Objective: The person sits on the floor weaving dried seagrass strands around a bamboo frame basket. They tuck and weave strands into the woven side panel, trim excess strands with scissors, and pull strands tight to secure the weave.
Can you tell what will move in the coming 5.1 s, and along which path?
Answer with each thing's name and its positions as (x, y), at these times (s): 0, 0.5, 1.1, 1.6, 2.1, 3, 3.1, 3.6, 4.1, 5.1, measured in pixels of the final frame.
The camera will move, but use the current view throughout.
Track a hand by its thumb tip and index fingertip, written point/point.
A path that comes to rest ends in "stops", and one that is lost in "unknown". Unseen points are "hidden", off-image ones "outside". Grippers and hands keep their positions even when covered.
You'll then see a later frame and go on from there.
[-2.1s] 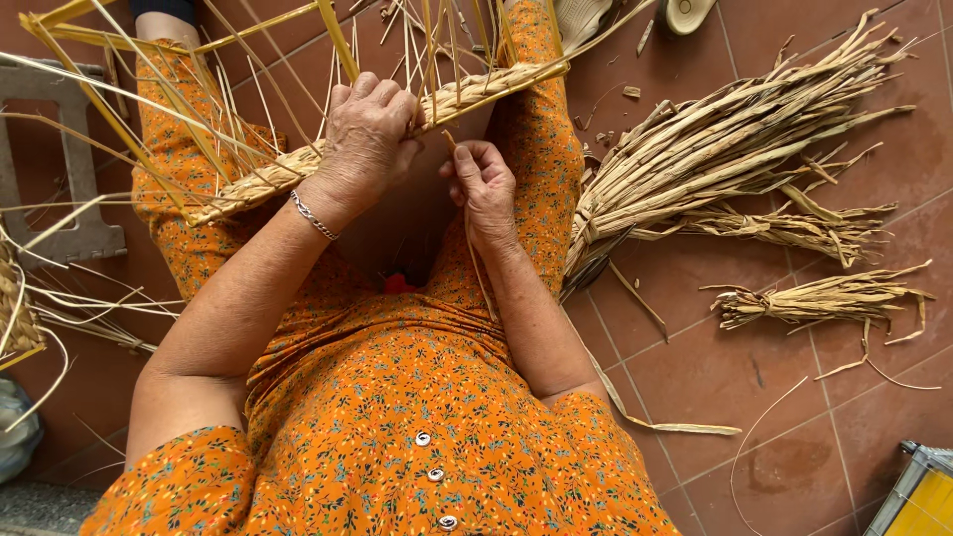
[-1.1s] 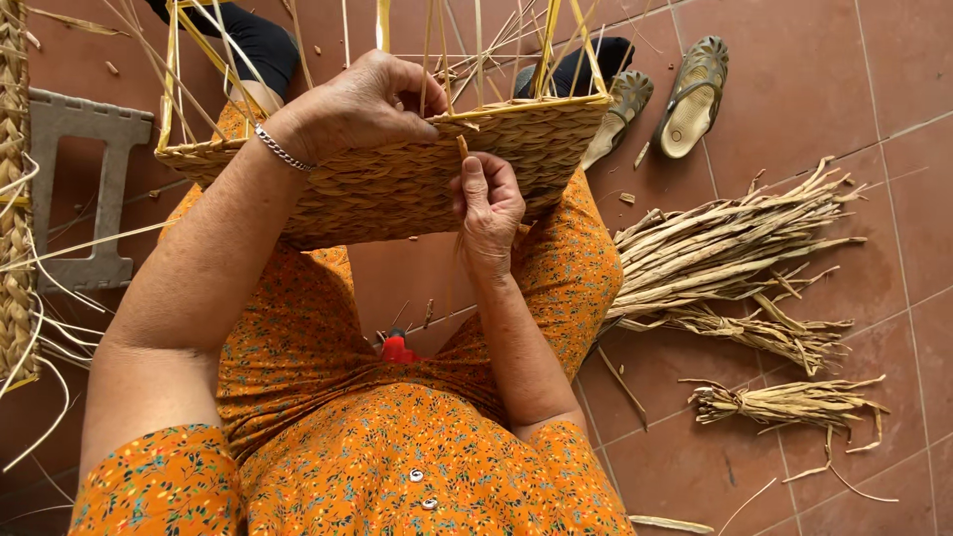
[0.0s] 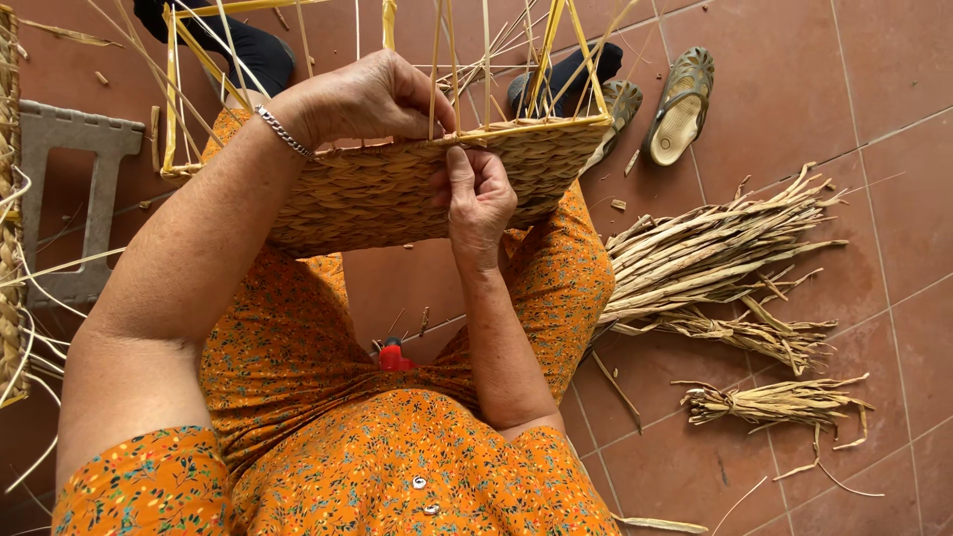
dried seagrass strand: (451, 140) (447, 132) (456, 150) (564, 197) (478, 120) (485, 134) (475, 134) (479, 117) (464, 120) (478, 125)
left hand: (434, 135)/(449, 132) (446, 134)/(452, 130) (447, 137)/(447, 132) (454, 148)/(461, 133) (445, 135)/(455, 65) (460, 147)/(460, 129) (464, 136)/(459, 119) (479, 117)/(480, 98) (477, 129)/(470, 116) (455, 139)/(476, 116)
right hand: (455, 147)/(452, 157) (459, 156)/(455, 159) (465, 172)/(471, 164) (513, 193)/(505, 169) (500, 150)/(495, 185) (470, 148)/(472, 131) (469, 148)/(474, 135) (467, 155)/(482, 152) (466, 156)/(475, 157) (474, 158)/(480, 155)

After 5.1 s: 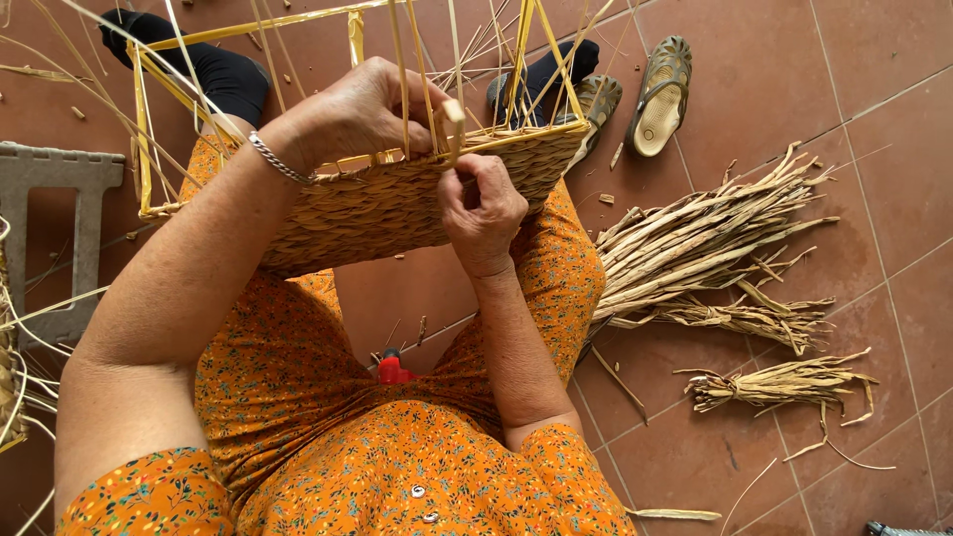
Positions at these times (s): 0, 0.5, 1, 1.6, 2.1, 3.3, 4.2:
dried seagrass strand: (454, 131) (456, 162) (458, 195) (460, 173) (480, 208) (449, 118) (437, 122)
left hand: (433, 147)/(451, 121) (445, 159)/(453, 141) (437, 159)/(449, 148) (441, 176)/(446, 157) (449, 168)/(444, 158) (449, 111)/(443, 103) (456, 134)/(450, 127)
right hand: (453, 164)/(458, 161) (457, 207)/(461, 205) (472, 245)/(471, 235) (473, 192)/(477, 194) (493, 216)/(493, 204) (493, 142)/(485, 144) (466, 169)/(466, 155)

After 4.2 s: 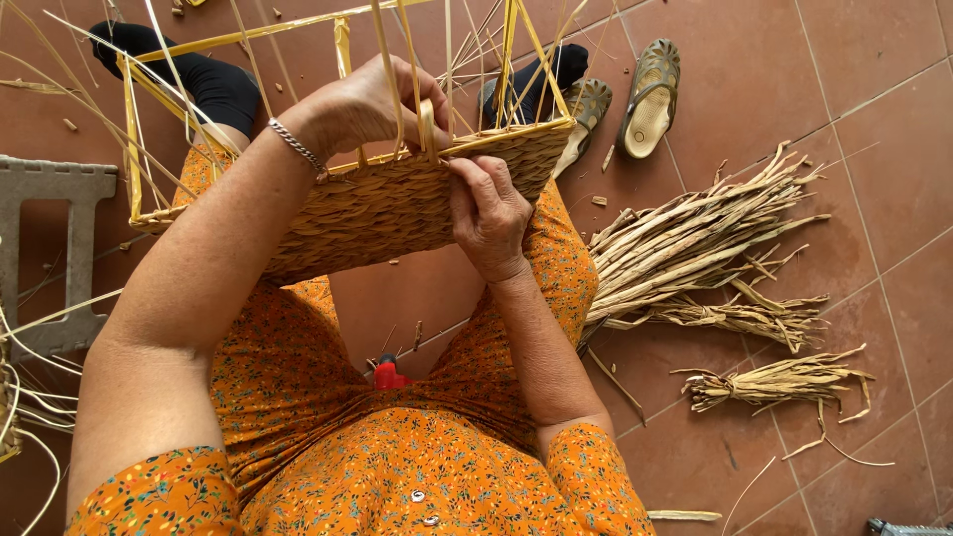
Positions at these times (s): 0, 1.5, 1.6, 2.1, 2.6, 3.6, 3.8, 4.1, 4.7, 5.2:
dried seagrass strand: (427, 128) (476, 201) (466, 184) (488, 194) (470, 79) (443, 121) (448, 125) (471, 132) (446, 126) (481, 167)
left hand: (447, 139)/(441, 133) (440, 163)/(441, 155) (440, 159)/(440, 153) (433, 145)/(436, 137) (441, 142)/(425, 98) (462, 122)/(459, 118) (462, 134)/(460, 124) (468, 141)/(460, 134) (467, 149)/(472, 144) (451, 145)/(477, 137)
right hand: (458, 174)/(457, 160) (483, 223)/(486, 202) (473, 202)/(476, 196) (511, 201)/(501, 188) (472, 117)/(487, 83) (479, 176)/(473, 147) (481, 178)/(473, 151) (477, 174)/(473, 150) (466, 155)/(481, 151) (499, 201)/(506, 202)

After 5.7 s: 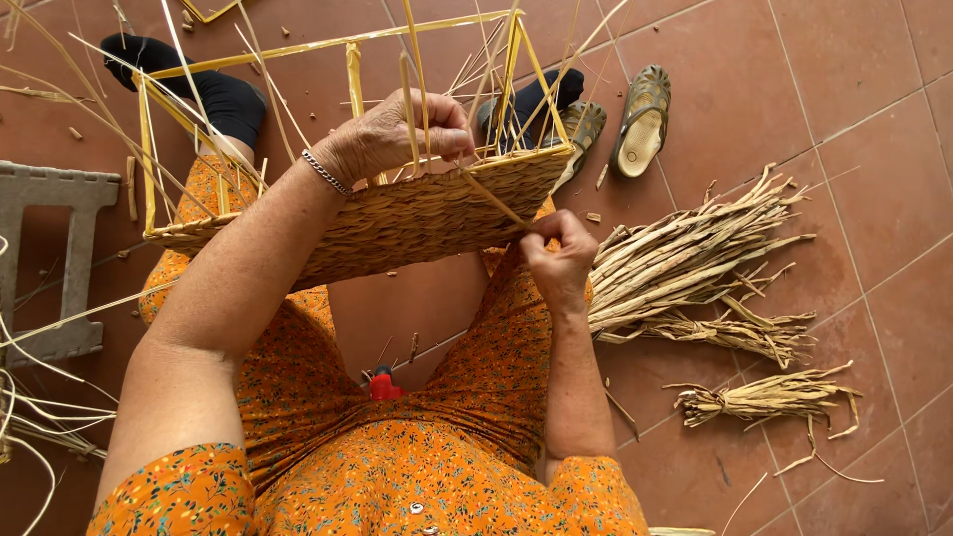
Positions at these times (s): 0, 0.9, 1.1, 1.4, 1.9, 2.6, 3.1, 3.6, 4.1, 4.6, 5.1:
woven seagrass basket with yellow frame: (380, 199) (380, 202) (375, 200) (347, 193) (346, 192) (370, 192) (375, 194) (377, 197) stops
dried seagrass strand: (499, 204) (479, 194) (489, 223) (490, 148) (465, 115) (456, 129) (458, 131) (457, 140) (488, 187) (482, 176) (489, 148)
left hand: (470, 142)/(461, 150) (468, 144)/(466, 154) (455, 123)/(470, 131) (462, 113)/(474, 100) (469, 122)/(470, 99) (466, 126)/(472, 121) (468, 140)/(467, 129) (463, 150)/(474, 140) (440, 158)/(469, 134) (455, 182)/(458, 160) (453, 170)/(469, 153)
right hand: (532, 233)/(532, 232) (483, 206)/(492, 210) (490, 209)/(485, 193) (486, 165)/(481, 157) (480, 110)/(499, 87) (481, 180)/(480, 158) (483, 192)/(475, 162) (471, 173)/(484, 167) (509, 215)/(510, 216) (491, 189)/(495, 194) (501, 151)/(489, 153)

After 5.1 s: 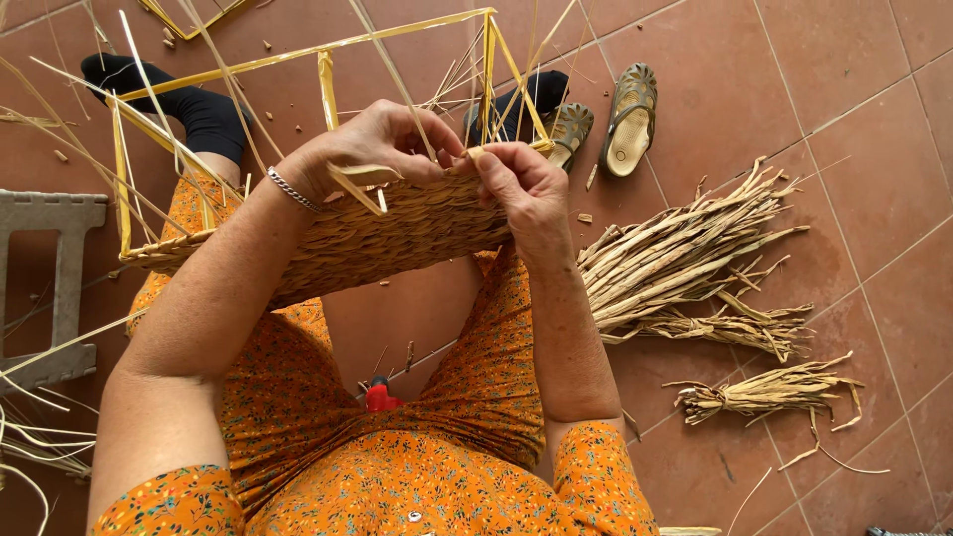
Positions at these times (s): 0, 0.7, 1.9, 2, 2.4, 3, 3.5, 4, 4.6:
dried seagrass strand: (475, 155) (437, 99) (452, 144) (452, 140) (460, 147) (454, 154) (482, 182) (489, 208) (461, 137)
left hand: (439, 178)/(456, 160) (455, 142)/(452, 146) (469, 136)/(479, 124) (469, 134)/(480, 126) (475, 150)/(473, 148) (466, 157)/(480, 147) (468, 145)/(469, 152) (465, 146)/(466, 157) (465, 137)/(470, 138)
right hand: (487, 157)/(476, 160) (503, 139)/(477, 126) (481, 194)/(479, 165) (481, 194)/(479, 164) (482, 198)/(481, 169) (471, 176)/(484, 175) (503, 200)/(510, 205) (510, 232)/(513, 235) (488, 139)/(485, 137)

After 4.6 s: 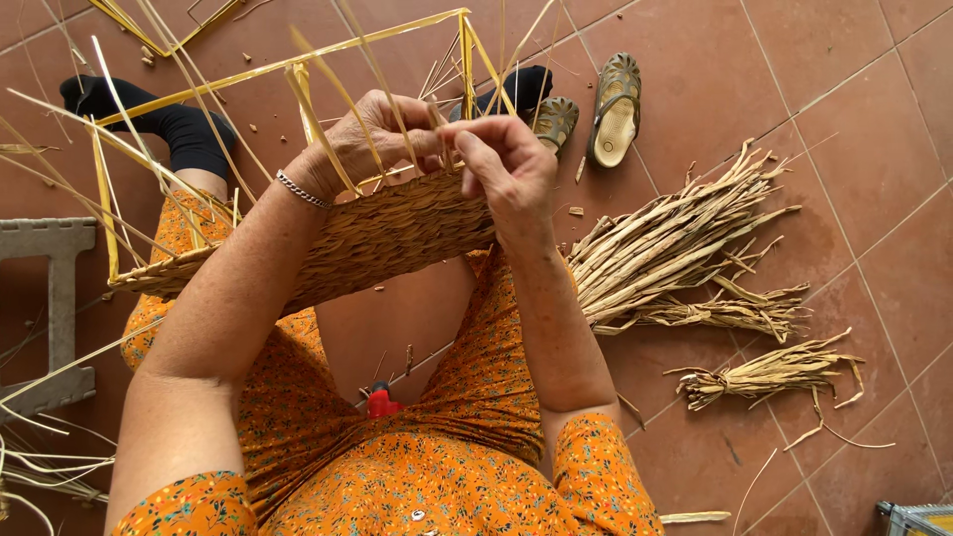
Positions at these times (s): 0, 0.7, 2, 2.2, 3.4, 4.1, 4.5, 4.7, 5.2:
dried seagrass strand: (442, 137) (444, 151) (454, 154) (450, 154) (467, 152) (470, 146) (480, 144) (479, 147) (469, 151)
left hand: (447, 137)/(453, 138) (439, 137)/(447, 127) (462, 156)/(460, 157) (463, 157)/(464, 160) (440, 163)/(462, 149) (476, 136)/(476, 127) (478, 141)/(483, 132) (487, 138)/(491, 137) (475, 147)/(483, 152)
right hand: (469, 138)/(466, 136) (472, 191)/(464, 162) (463, 173)/(473, 163) (461, 171)/(474, 162) (473, 163)/(470, 153) (489, 185)/(488, 163) stops

